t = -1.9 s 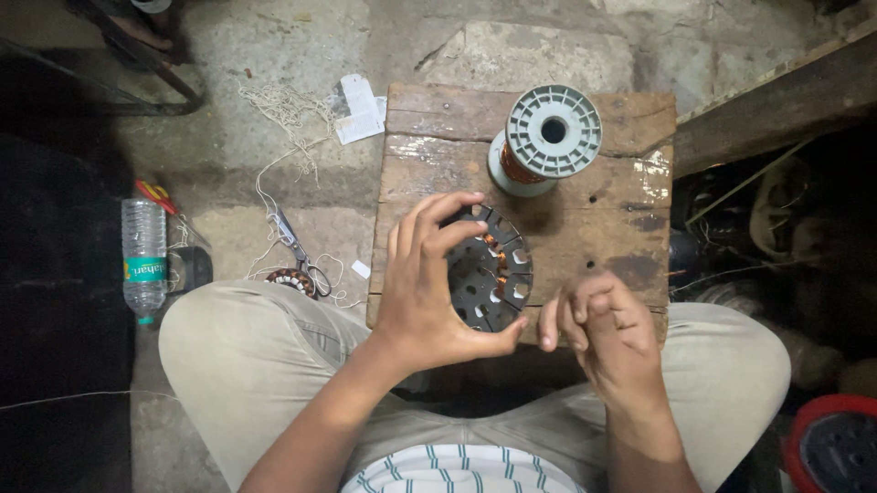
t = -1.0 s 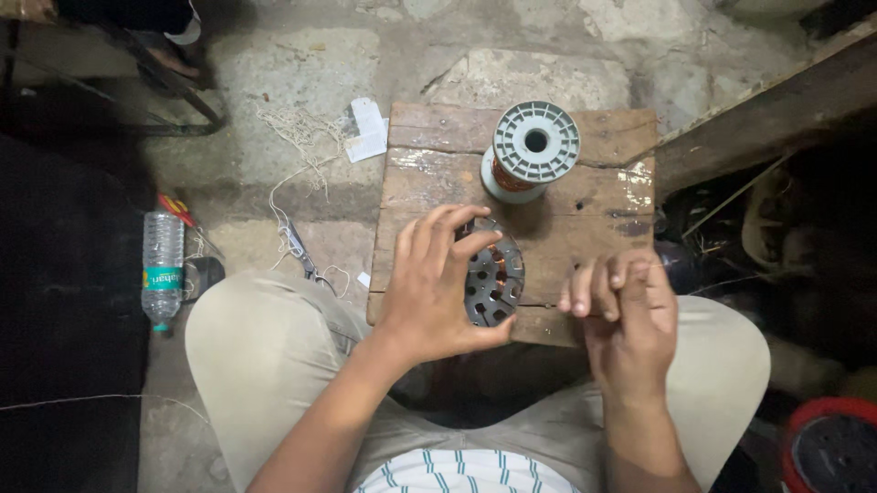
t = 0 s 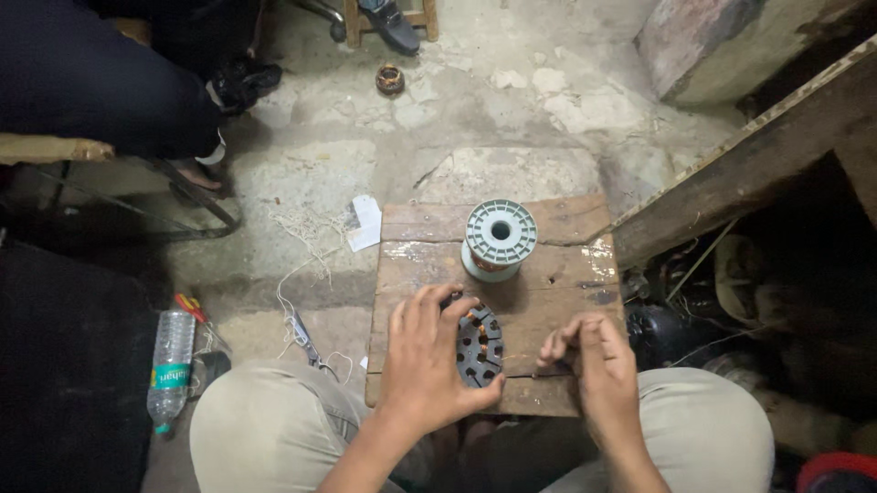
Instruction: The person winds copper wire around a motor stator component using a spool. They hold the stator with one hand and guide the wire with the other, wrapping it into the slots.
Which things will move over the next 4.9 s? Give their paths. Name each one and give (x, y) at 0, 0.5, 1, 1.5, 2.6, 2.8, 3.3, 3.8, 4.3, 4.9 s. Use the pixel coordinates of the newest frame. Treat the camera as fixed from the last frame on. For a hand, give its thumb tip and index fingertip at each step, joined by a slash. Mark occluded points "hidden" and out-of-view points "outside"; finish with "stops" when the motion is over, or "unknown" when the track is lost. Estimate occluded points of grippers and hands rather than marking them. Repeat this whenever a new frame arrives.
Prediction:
grey spool of copper wire: (497, 242) (497, 242) (497, 242) (497, 242) (495, 219) (497, 220) (498, 217) (496, 221) (497, 233) (499, 233)
left hand: (496, 378)/(469, 297) (499, 376)/(477, 307) (506, 371)/(487, 305) (503, 375)/(484, 303) (525, 231)/(545, 197) (529, 230)/(543, 195) (530, 231)/(542, 199) (528, 234)/(541, 200) (529, 239)/(528, 197) (527, 226)/(515, 190)
right hand: (591, 323)/(567, 337) (603, 316)/(587, 316) (764, 306)/(756, 324) (789, 279)/(785, 315) (816, 307)/(808, 328) (830, 311)/(818, 323) (802, 297)/(790, 323) (790, 301)/(782, 318) (737, 315)/(776, 309) (521, 286)/(527, 278)

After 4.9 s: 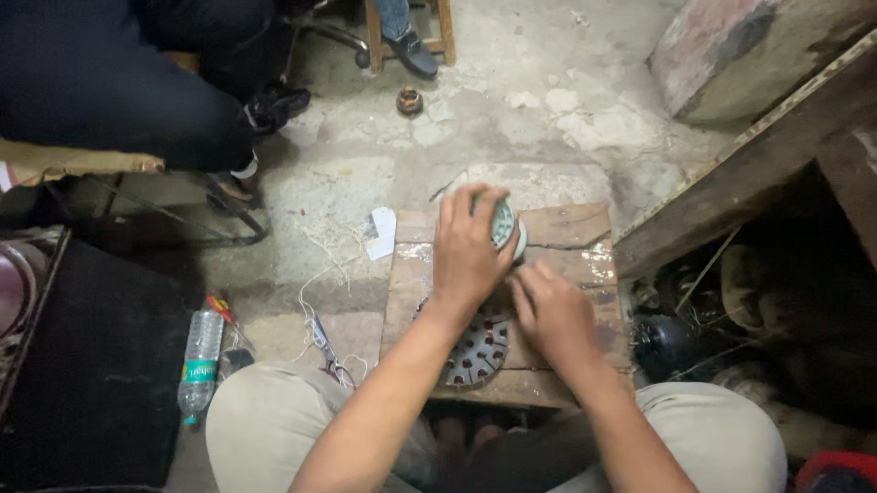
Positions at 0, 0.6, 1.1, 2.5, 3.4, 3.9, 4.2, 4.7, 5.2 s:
grey spool of copper wire: (491, 234) (524, 266) (533, 263) (545, 298) (534, 287) (556, 259) (520, 273) (547, 286) (542, 238)
left hand: (515, 226)/(502, 192) (553, 261)/(539, 228) (490, 233)/(522, 219) (524, 265)/(551, 245) (550, 293)/(552, 252) (550, 263)/(534, 215) (549, 303)/(536, 246) (542, 248)/(548, 233) (606, 255)/(569, 203)
right hand: (512, 284)/(517, 277) (560, 264)/(558, 256) (540, 281)/(547, 262) (572, 249)/(565, 248) (587, 257)/(582, 259) (515, 309)/(511, 293) (553, 278)/(549, 282) (534, 290)/(534, 265) (503, 317)/(502, 293)

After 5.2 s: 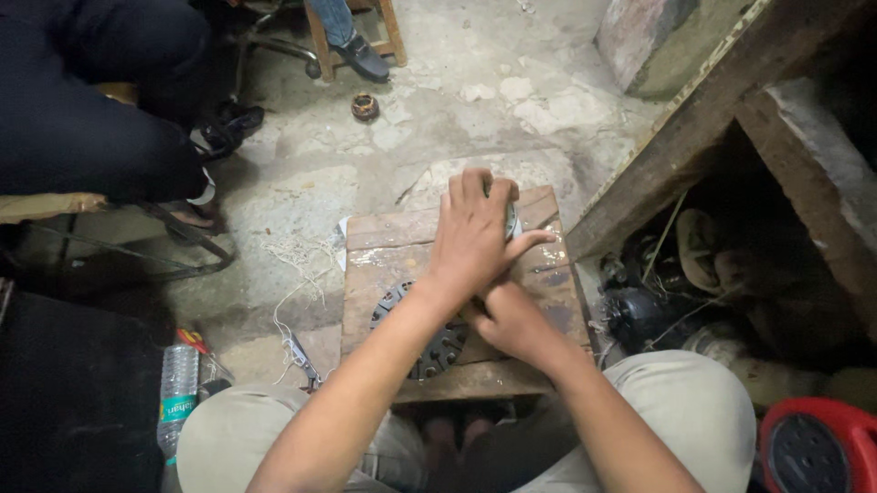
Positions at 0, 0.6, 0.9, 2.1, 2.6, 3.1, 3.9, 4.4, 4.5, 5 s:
left hand: (552, 236)/(509, 188) (496, 271)/(483, 201) (475, 375)/(439, 281) (449, 371)/(425, 284) (456, 367)/(435, 285) (461, 369)/(441, 297) (457, 368)/(444, 302) (462, 368)/(444, 300) (462, 368)/(442, 296) (457, 348)/(417, 275)
right hand: (465, 310)/(463, 286) (478, 289)/(471, 277) (461, 299)/(472, 292) (482, 294)/(485, 297) (476, 293)/(471, 299) (453, 333)/(457, 316) (452, 347)/(451, 327) (457, 343)/(457, 316) (455, 342)/(457, 318) (462, 330)/(467, 310)

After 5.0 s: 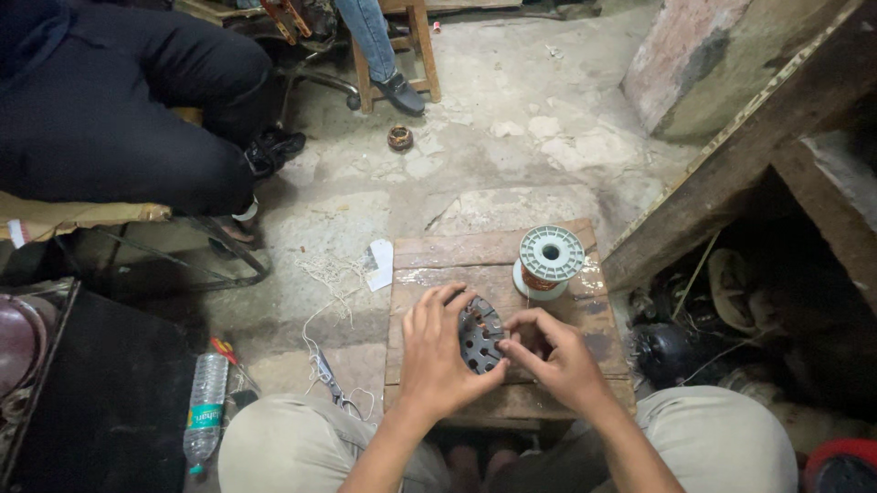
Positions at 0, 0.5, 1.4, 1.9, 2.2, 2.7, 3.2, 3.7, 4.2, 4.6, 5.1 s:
left hand: (502, 362)/(468, 289) (503, 360)/(463, 286) (500, 376)/(470, 296) (493, 369)/(452, 294) (493, 369)/(447, 295) (501, 377)/(465, 305) (504, 384)/(476, 311) (504, 377)/(481, 304) (502, 373)/(478, 295) (497, 366)/(454, 292) (492, 372)/(441, 295)
right hand: (504, 346)/(509, 327) (513, 337)/(512, 313) (548, 307)/(520, 298) (510, 337)/(514, 292) (500, 352)/(494, 338) (514, 342)/(502, 333) (515, 333)/(512, 332) (518, 334)/(516, 332) (547, 319)/(540, 320) (548, 315)/(541, 316) (552, 324)/(526, 301)

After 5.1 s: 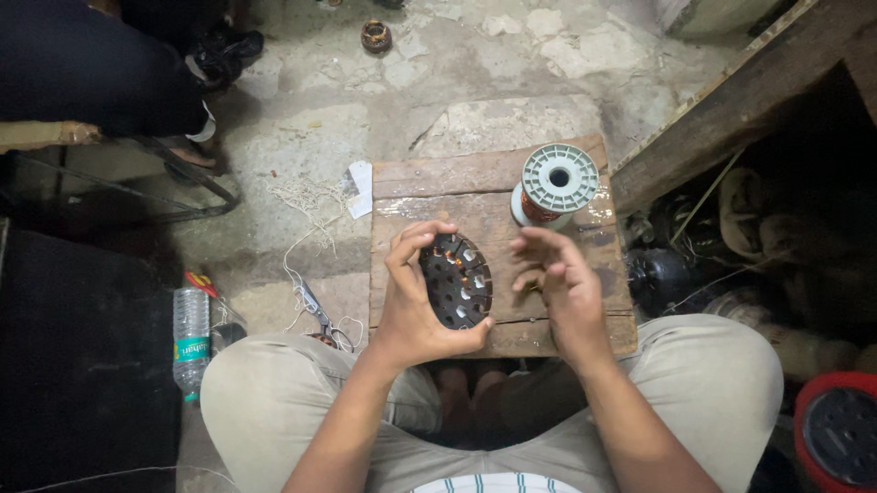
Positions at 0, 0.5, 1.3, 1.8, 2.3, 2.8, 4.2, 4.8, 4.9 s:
round slotted metal motor stator: (456, 281) (449, 280) (468, 293) (461, 290) (471, 289) (463, 276) (468, 285) (443, 288) (449, 298)
left hand: (489, 318)/(430, 236) (486, 316)/(416, 235) (499, 325)/(456, 263) (497, 322)/(440, 253) (503, 323)/(459, 255) (498, 306)/(445, 231) (495, 318)/(458, 241) (470, 339)/(413, 236) (469, 351)/(425, 245)
right hand: (558, 265)/(528, 239) (523, 299)/(537, 289) (504, 277)/(493, 271) (513, 267)/(508, 271) (521, 274)/(522, 269) (538, 274)/(538, 269) (573, 264)/(569, 257) (579, 246)/(574, 244) (581, 244)/(577, 243)

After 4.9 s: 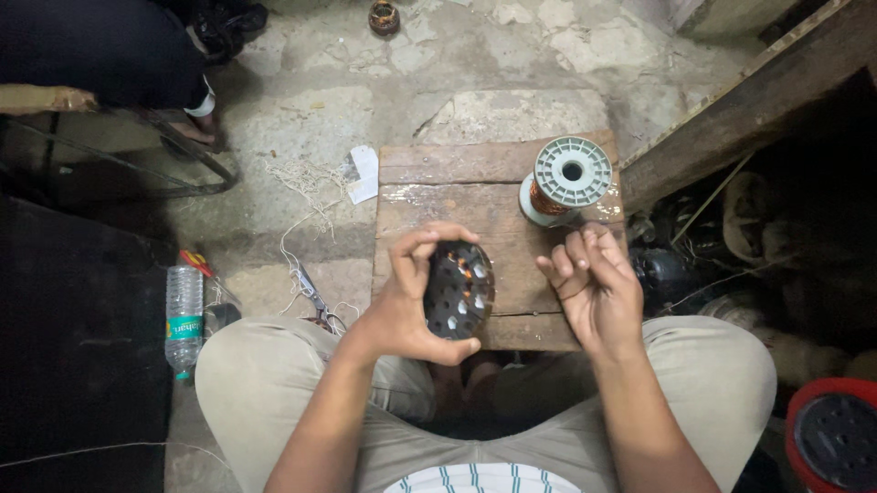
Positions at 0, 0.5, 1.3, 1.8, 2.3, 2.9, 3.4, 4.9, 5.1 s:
round slotted metal motor stator: (459, 289) (472, 286) (431, 259) (462, 285) (457, 291) (461, 289) (455, 284) (454, 283) (444, 283)
left hand: (476, 343)/(438, 233) (493, 321)/(472, 237) (465, 297)/(400, 207) (478, 329)/(450, 244) (476, 334)/(448, 250) (482, 327)/(460, 244) (477, 328)/(445, 239) (475, 325)/(444, 234) (467, 328)/(426, 232)
right hand: (592, 239)/(588, 238) (655, 254)/(644, 255) (643, 237)/(634, 235) (531, 328)/(544, 334) (502, 298)/(507, 291) (510, 284)/(511, 280) (526, 330)/(538, 323) (554, 355)/(561, 349) (558, 337)/(571, 333)

